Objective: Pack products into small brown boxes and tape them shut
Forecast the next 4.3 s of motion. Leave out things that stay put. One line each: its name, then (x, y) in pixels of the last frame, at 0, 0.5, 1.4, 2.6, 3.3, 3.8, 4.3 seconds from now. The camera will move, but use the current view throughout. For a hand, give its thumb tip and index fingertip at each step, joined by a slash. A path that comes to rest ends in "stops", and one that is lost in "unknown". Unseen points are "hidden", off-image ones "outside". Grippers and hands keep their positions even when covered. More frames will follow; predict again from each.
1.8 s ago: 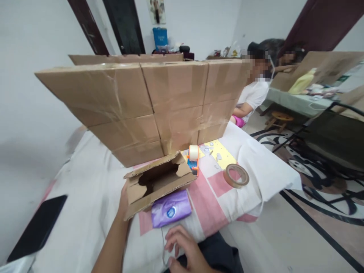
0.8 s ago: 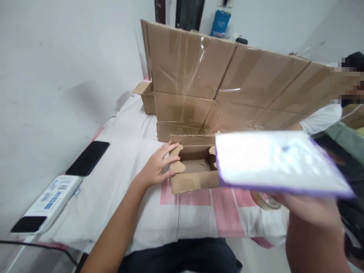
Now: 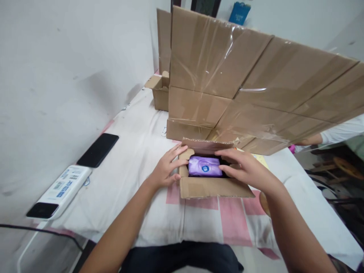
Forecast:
long brown cardboard box: (210, 171) (209, 168) (212, 173) (205, 172) (206, 177) (203, 174) (214, 180)
left hand: (181, 179)/(190, 163) (194, 172)/(188, 169) (179, 174)/(187, 157) (178, 171)/(185, 168) (173, 169)/(183, 159) (171, 162)/(172, 148) (177, 176)/(182, 155)
right hand: (220, 166)/(214, 155) (231, 170)/(223, 168) (247, 172)/(234, 154) (231, 172)/(236, 155) (233, 181)/(240, 158) (235, 183)/(245, 160) (243, 180)/(249, 161)

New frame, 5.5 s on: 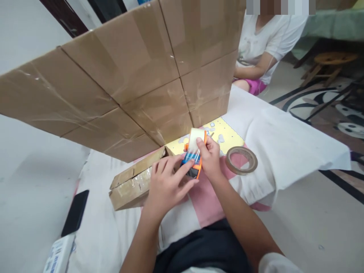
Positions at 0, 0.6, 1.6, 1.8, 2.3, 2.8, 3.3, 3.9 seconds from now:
left hand: (194, 177)/(192, 162) (189, 174)/(193, 176) (188, 184)/(195, 179) (192, 197)/(198, 192) unknown
right hand: (198, 137)/(197, 145) (206, 133)/(200, 145) (186, 142)/(191, 147) (189, 142)/(195, 147) (171, 233)/(171, 212) (181, 202)/(185, 205) (228, 128)/(225, 130) unknown

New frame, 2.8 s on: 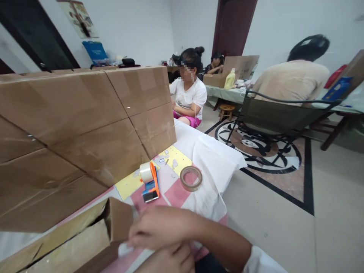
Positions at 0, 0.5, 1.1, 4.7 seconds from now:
left hand: (192, 263)/(190, 264) (184, 229)/(181, 226) (155, 203)/(139, 205) (157, 202)/(143, 197)
right hand: (132, 242)/(139, 244) (177, 152)/(176, 155) unknown

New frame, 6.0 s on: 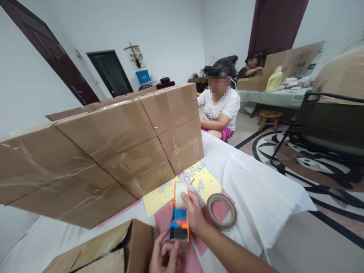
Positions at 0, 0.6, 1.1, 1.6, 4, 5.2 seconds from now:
orange and blue tape dispenser: (180, 212) (181, 208) (181, 211) (184, 210) (178, 242) (176, 201)
strip of clear tape: hidden hidden hidden (183, 247) hidden outside
right hand: (182, 192)/(184, 202) (183, 192)/(178, 203) (183, 192)/(181, 197) (186, 187)/(184, 191) (172, 218)/(172, 227) outside

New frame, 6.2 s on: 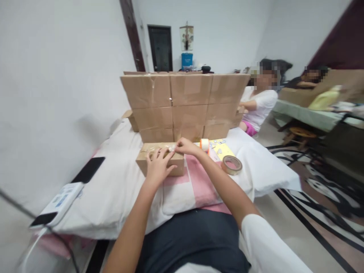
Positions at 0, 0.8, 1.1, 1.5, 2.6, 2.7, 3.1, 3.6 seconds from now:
small white and blue sticker: hidden hidden hidden hidden (230, 139) (230, 139) (237, 141) (188, 158)
left hand: (174, 164)/(174, 152) (175, 163)/(177, 156) (175, 164)/(177, 157) (176, 163)/(176, 153) (225, 141)/(226, 145) (223, 141)/(224, 143) (225, 143)/(224, 146) (167, 163)/(168, 162)
right hand: (176, 150)/(176, 152) (177, 151)/(179, 143) (184, 143)/(183, 141) (229, 141)/(228, 141) (232, 138)/(231, 140) (233, 138)/(232, 140) (238, 140)/(237, 142) (188, 157)/(188, 158)

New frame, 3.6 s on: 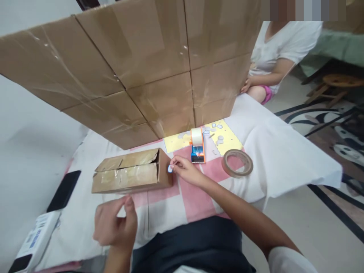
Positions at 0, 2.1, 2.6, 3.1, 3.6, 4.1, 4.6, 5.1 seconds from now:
long brown cardboard box: (133, 171) (172, 154) (272, 113) (260, 104) (259, 110) stops
small brown cardboard box with flaps: (96, 112) (96, 112) (96, 112) (96, 112) (96, 112) (96, 112) (101, 107) (98, 110)
left hand: (131, 194)/(130, 196) (196, 195)/(187, 217) (285, 137)/(293, 115) (270, 127)/(270, 110) (110, 160)/(116, 159) (106, 128)/(85, 127) (106, 119)/(94, 119) unknown
right hand: (170, 166)/(171, 167) (209, 197)/(219, 170) (290, 138)/(299, 134) (278, 120)/(284, 114) (187, 128)/(194, 137) (88, 139)/(89, 135) unknown

